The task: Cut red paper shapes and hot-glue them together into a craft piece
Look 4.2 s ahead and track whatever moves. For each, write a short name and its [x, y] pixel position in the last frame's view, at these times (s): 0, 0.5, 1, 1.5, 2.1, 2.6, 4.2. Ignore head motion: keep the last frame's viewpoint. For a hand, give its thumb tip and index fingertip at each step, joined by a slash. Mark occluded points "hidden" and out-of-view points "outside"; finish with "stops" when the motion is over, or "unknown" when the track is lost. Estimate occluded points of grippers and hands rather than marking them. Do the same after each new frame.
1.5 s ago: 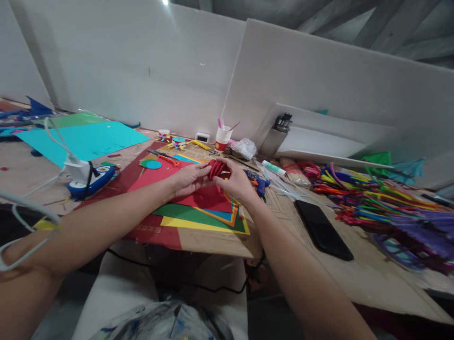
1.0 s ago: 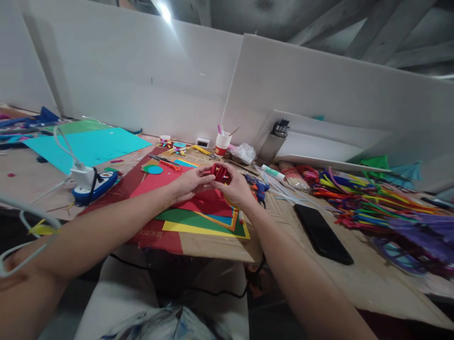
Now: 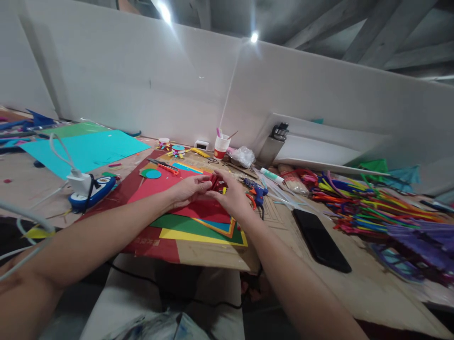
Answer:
round red paper craft piece: [216, 183] [211, 189] [210, 189] [221, 179] [161, 187] hidden [150, 185]
red paper piece with curved edge: hidden hidden hidden hidden [196, 177] [196, 177] [216, 178]
yellow-handled scissors: hidden [209, 185] [209, 185] [209, 185] [209, 185] [209, 185] [243, 175]
left hand: [216, 184]/[217, 180] [211, 187]/[217, 188] [208, 185]/[216, 190] [209, 179]/[201, 199] [212, 216]/[193, 222] [178, 145]/[184, 166] [209, 184]/[203, 180]
right hand: [207, 192]/[211, 171] [202, 202]/[203, 177] [203, 201]/[204, 177] [212, 185]/[217, 176] [156, 200]/[159, 184] unknown

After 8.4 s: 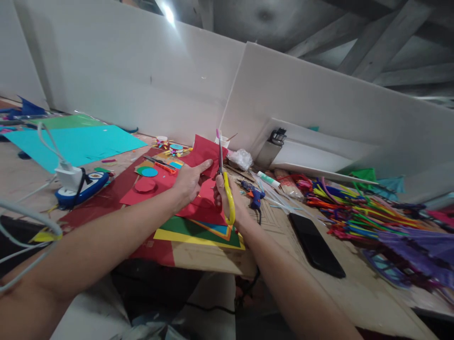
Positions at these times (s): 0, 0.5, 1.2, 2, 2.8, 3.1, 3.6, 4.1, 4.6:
left hand: [215, 159]/[209, 162] [213, 160]/[209, 160] [212, 158]/[207, 154] [219, 161]/[212, 156] [214, 161]/[208, 157] [214, 162]/[209, 157] [211, 155]/[205, 153] [217, 162]/[208, 160] [216, 162]/[208, 159]

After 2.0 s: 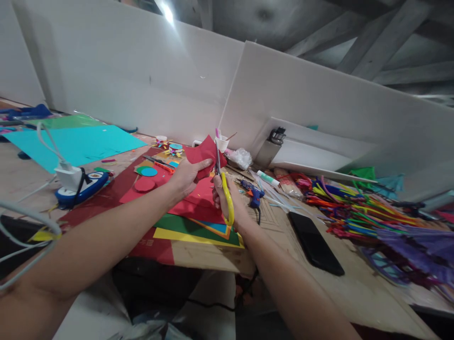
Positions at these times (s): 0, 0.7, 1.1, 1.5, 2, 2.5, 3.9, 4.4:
left hand: [217, 160]/[210, 155] [213, 160]/[207, 156] [213, 161]/[207, 156] [209, 154]/[204, 152] [216, 161]/[207, 159] [214, 161]/[207, 158] [210, 164]/[203, 162] [209, 164]/[201, 161]

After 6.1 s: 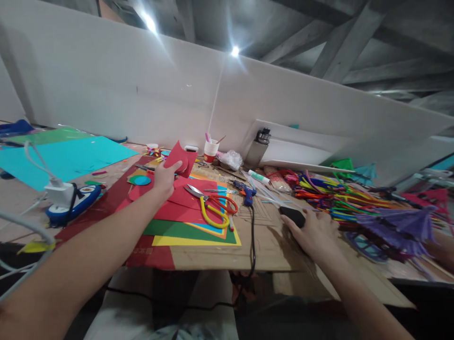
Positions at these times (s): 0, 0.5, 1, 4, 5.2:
right hand: [284, 213]/[301, 209] [292, 231]/[307, 238] [292, 229]/[306, 235] [287, 221]/[304, 222] unknown

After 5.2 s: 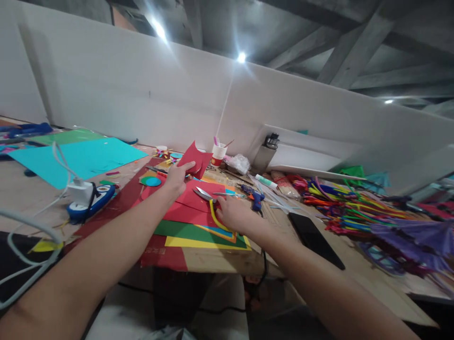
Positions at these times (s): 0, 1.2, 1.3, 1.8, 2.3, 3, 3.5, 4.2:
red paper piece with curved edge: [195, 160] [189, 152] [189, 152] [202, 158] [206, 161] stops
yellow-handled scissors: hidden [215, 184] [215, 183] [222, 179] [223, 178] [223, 179] [222, 179] hidden
left hand: [197, 162]/[191, 161] [191, 153]/[185, 154] [191, 154]/[186, 154] [204, 163]/[199, 161] [210, 168]/[205, 163] stops

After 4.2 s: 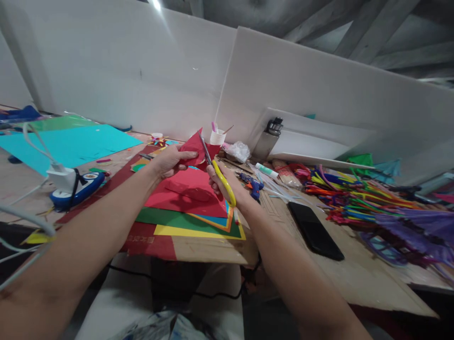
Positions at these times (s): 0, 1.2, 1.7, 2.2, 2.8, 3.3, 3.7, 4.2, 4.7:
left hand: [202, 156]/[198, 153] [199, 158]/[195, 156] [197, 157]/[193, 154] [202, 147]/[197, 151] [205, 149]/[199, 150] [204, 149]/[197, 149] [203, 150]/[194, 150] [197, 140]/[192, 145] [199, 141]/[192, 144]

